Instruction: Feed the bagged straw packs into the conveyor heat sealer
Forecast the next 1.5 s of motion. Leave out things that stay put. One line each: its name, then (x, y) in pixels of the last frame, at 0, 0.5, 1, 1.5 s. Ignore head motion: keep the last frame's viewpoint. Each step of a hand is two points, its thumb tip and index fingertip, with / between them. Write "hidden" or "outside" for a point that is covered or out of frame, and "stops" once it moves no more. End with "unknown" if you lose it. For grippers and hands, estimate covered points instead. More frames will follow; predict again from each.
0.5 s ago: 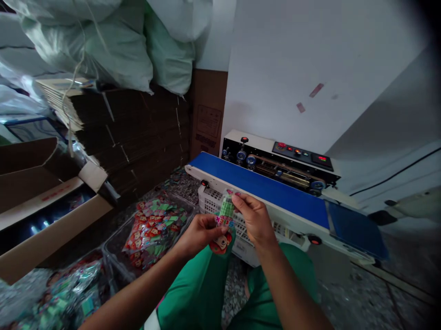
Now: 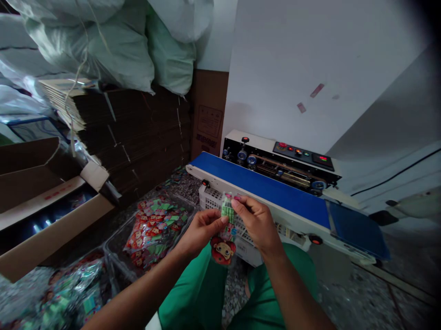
bagged green straw pack with cartoon header: (225, 229) (221, 233) (220, 239) (216, 247)
left hand: (229, 218)/(227, 222) (226, 209)/(223, 211) (234, 215)/(231, 216) (235, 220)/(231, 228)
right hand: (234, 202)/(229, 202) (234, 206)/(233, 212) (237, 206)/(230, 206) (241, 217)/(234, 217)

